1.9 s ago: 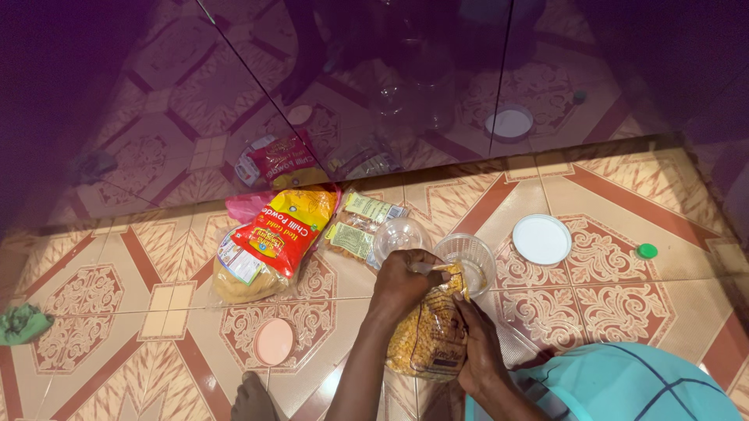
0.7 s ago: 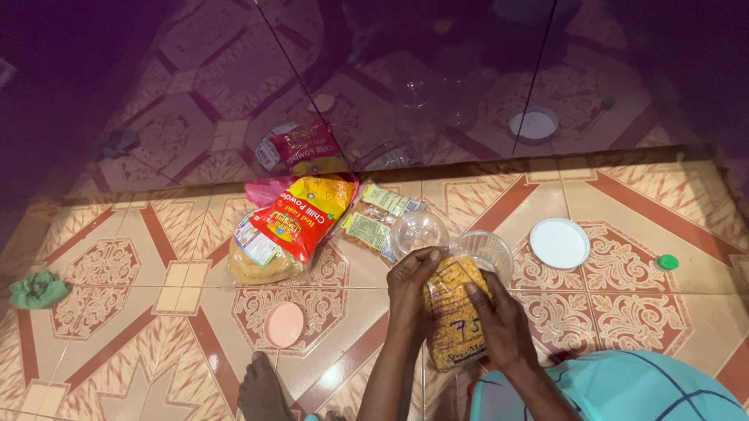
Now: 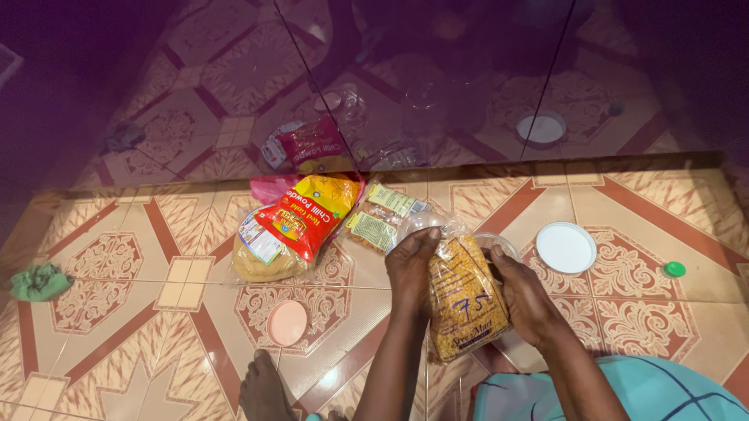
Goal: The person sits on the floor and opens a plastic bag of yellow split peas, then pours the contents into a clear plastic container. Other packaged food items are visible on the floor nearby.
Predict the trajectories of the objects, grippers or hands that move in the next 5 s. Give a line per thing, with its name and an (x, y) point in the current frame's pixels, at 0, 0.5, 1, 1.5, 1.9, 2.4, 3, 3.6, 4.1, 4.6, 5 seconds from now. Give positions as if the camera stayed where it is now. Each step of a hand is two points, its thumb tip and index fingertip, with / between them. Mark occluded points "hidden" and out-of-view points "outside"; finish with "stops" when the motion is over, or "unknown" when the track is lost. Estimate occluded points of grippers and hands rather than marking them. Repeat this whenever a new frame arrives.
plastic bag of yellow split peas: (463, 295) (470, 302) (441, 322) (446, 333) (463, 335) hidden hidden hidden hidden (466, 340) (459, 342)
left hand: (437, 231)/(441, 230) (463, 264)/(469, 261) (439, 294)/(441, 294) (440, 308)/(439, 299) (457, 306)/(459, 298) (449, 292)/(449, 291) (447, 289)/(448, 290) (477, 306)/(475, 306) (458, 302)/(460, 298) (456, 289)/(463, 292) (430, 281)/(442, 279)
right hand: (498, 253)/(470, 258) (501, 264)/(482, 241) (462, 299)/(456, 291) (459, 319)/(452, 306) (469, 312)/(464, 307) (462, 308)/(458, 303) (461, 318)/(450, 297) (480, 349)/(475, 316) (470, 322)/(466, 300) (465, 338)/(462, 306) (467, 333)/(458, 324)

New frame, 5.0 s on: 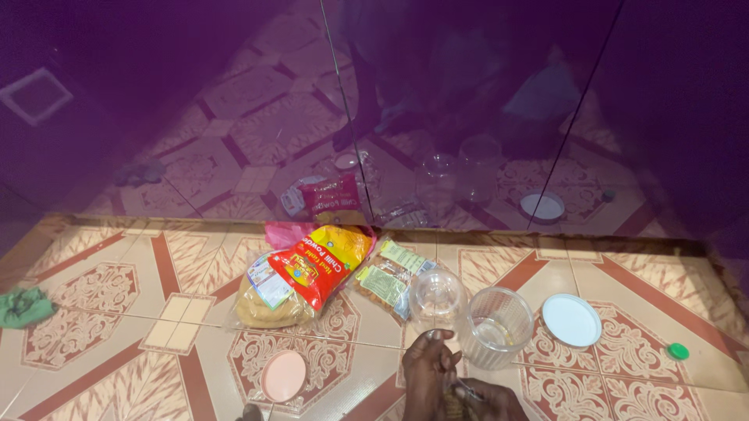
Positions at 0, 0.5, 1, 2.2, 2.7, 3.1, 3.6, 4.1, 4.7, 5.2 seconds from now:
plastic bag of yellow split peas: (456, 401) (457, 397) (455, 367) (456, 335) (469, 333) (477, 333) (477, 334) (481, 334) (481, 332) (477, 349)
left hand: (433, 330)/(445, 329) (395, 354)/(395, 349) (432, 385)/(443, 347) (449, 333)/(455, 311) (465, 338)/(460, 313) (472, 345)/(457, 305) (472, 344)/(453, 305) (476, 336)/(461, 306) (484, 321)/(456, 307) (480, 339)/(463, 327)
right hand: (463, 393)/(454, 383) (476, 387)/(470, 378) (481, 350)/(473, 336) (447, 332)/(441, 315) (451, 331)/(443, 313) (453, 332)/(444, 314) (459, 334)/(448, 313) (463, 333)/(453, 310) (477, 355)/(464, 330) (472, 371)/(467, 344)

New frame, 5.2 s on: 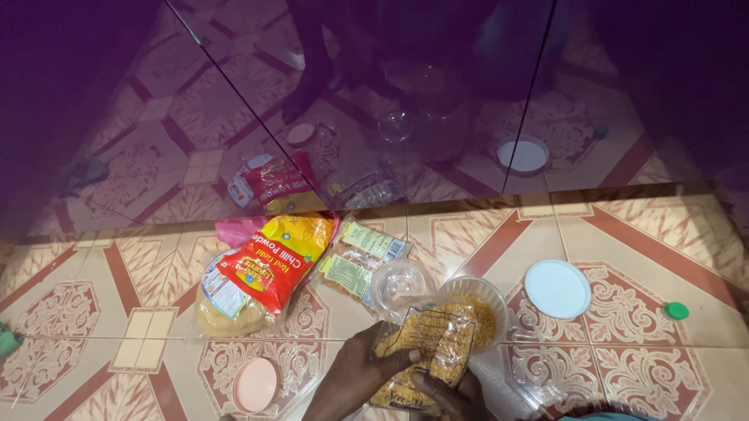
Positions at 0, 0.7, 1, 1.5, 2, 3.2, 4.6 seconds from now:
left hand: (415, 354)/(405, 333) (404, 361)/(388, 333) (403, 358)/(387, 333) (402, 346)/(387, 325) (403, 348)/(384, 326) (406, 352)/(389, 332) (409, 354)/(391, 335)
right hand: (423, 375)/(423, 340) (424, 381)/(414, 355) (421, 379)/(408, 355) (426, 372)/(418, 347) (424, 370)/(415, 346) (423, 375)/(415, 352) (424, 380)/(416, 352)

